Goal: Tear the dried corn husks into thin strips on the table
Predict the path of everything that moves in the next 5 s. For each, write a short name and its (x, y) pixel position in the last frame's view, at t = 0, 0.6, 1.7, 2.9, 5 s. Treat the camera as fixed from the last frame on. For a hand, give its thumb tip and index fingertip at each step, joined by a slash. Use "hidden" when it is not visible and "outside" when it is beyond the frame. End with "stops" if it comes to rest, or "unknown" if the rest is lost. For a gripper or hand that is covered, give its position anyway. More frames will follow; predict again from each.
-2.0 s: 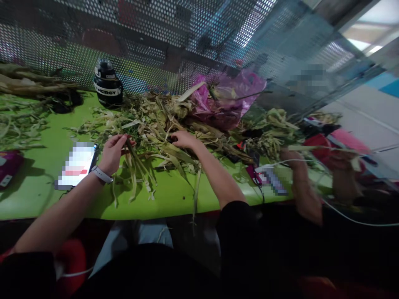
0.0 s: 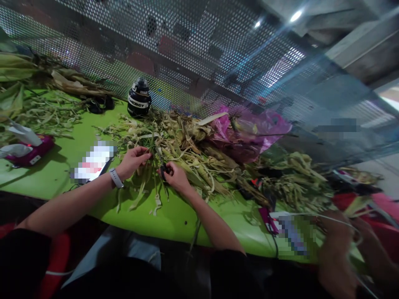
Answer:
left hand: (154, 156)/(150, 154) (158, 159)/(154, 157) (158, 160)/(155, 159) (160, 160)/(157, 165) (151, 151)/(149, 147)
right hand: (159, 172)/(164, 171) (163, 171)/(169, 164) (167, 168)/(170, 166) (166, 172)/(170, 179) (190, 167)/(193, 169)

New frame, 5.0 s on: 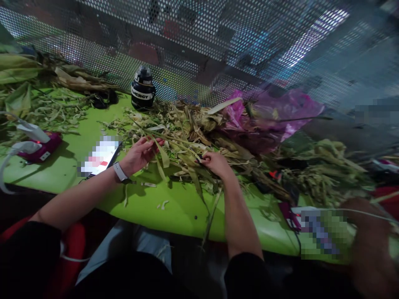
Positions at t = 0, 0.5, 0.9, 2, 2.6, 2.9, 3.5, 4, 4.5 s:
bunch of long corn husk strips: (158, 145) (161, 150) (179, 149) (167, 144) (165, 144) (161, 142) (172, 145) (158, 153) (162, 146)
left hand: (155, 144)/(153, 140) (159, 149)/(157, 143) (163, 153)/(168, 149) (169, 152)/(164, 159) (164, 151)/(162, 145) (162, 150)/(162, 139) (167, 158)/(168, 153) (162, 152)/(160, 145) (162, 150)/(160, 146)
right hand: (198, 159)/(202, 162) (172, 168)/(172, 152) (193, 140)/(189, 145) (171, 146)/(175, 151) (197, 128)/(196, 131) (168, 153)/(170, 152) (173, 141)/(177, 136) (157, 161)/(152, 162) (170, 146)/(170, 143)

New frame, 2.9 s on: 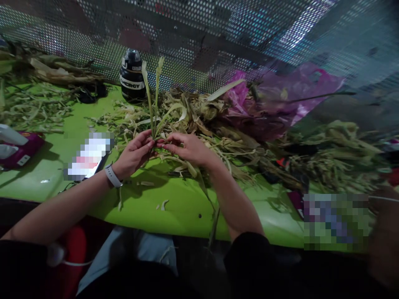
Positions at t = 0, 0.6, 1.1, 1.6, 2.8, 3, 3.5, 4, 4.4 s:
bunch of long corn husk strips: (154, 136) (166, 139) (151, 149) (155, 140) (151, 144) (154, 146) (153, 147) (159, 137) (166, 144)
left hand: (155, 145)/(155, 133) (161, 154)/(163, 148) (156, 147)/(153, 140) (155, 145)/(153, 141) (154, 146)/(152, 134) (158, 149)/(159, 142) (153, 143)/(156, 138) (148, 138)/(152, 135) (160, 150)/(160, 142)
right hand: (162, 148)/(165, 146) (166, 134)/(171, 128) (151, 158)/(145, 160) (164, 140)/(165, 137) (144, 171)/(133, 163) (141, 177)/(131, 172) (156, 161)/(149, 156) (176, 132)/(171, 136) (180, 131)/(174, 133)

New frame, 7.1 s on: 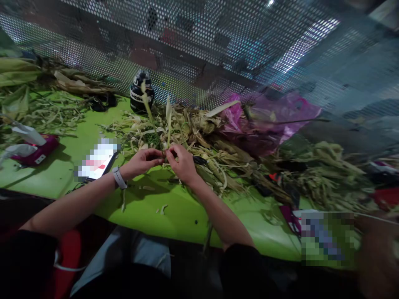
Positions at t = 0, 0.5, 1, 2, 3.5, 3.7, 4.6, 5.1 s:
bunch of long corn husk strips: (165, 152) (166, 152) (161, 150) (167, 157) (159, 155) (159, 156) (156, 156) (156, 156)
left hand: (166, 163)/(165, 159) (166, 163)/(165, 156) (162, 153)/(159, 151) (166, 165)/(165, 158) (160, 148)/(154, 152) (160, 148)/(153, 152) (158, 149)/(150, 142) (157, 146)/(154, 142)
right hand: (166, 151)/(168, 156) (167, 149)/(167, 153) (164, 153)/(161, 154) (168, 150)/(168, 150) (178, 168)/(161, 164) (174, 172)/(159, 169) (171, 168)/(155, 167) (173, 168)/(157, 163)

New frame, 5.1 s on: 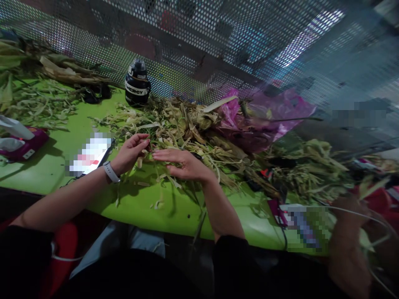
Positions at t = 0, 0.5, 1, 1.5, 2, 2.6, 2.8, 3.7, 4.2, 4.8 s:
bunch of long corn husk strips: (150, 153) (152, 150) (153, 146) (157, 146) (155, 147) (157, 152) (156, 152) (155, 150) (158, 154) (159, 155)
left hand: (151, 143)/(149, 139) (151, 142)/(150, 138) (150, 144)/(151, 140) (153, 145)/(150, 140) (154, 147)/(150, 142) (156, 152)/(150, 148) (155, 151)/(149, 148) (155, 149)/(148, 145) (158, 156)/(153, 150) (159, 160)/(154, 153)
right hand: (168, 166)/(151, 160) (159, 163)/(151, 159) (161, 154)/(155, 150) (165, 146)/(162, 144) (174, 143)/(163, 142) (196, 131)/(177, 128) (197, 131)/(183, 126) (160, 151)/(162, 154) (164, 156)/(165, 160) (163, 153)/(166, 159)

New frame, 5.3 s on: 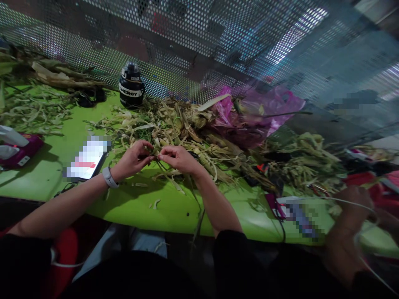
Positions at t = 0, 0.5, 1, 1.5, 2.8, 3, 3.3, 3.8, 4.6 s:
bunch of long corn husk strips: (156, 157) (158, 157) (155, 152) (155, 154) (155, 152) (152, 156) (154, 166) (156, 169) (161, 164)
left hand: (156, 160)/(152, 150) (157, 160)/(155, 151) (155, 156)/(151, 146) (155, 158)/(154, 148) (153, 158)/(149, 150) (152, 157)/(149, 151) (157, 170)/(153, 166) (159, 176)/(156, 172) (161, 171)/(161, 168)
right hand: (158, 157)/(162, 161) (161, 155)/(164, 159) (156, 148)/(159, 153) (158, 152)/(158, 152) (157, 152)/(159, 147) (156, 154)/(157, 150) (153, 159)/(158, 157) (152, 160)/(155, 161) (156, 146)/(156, 148)

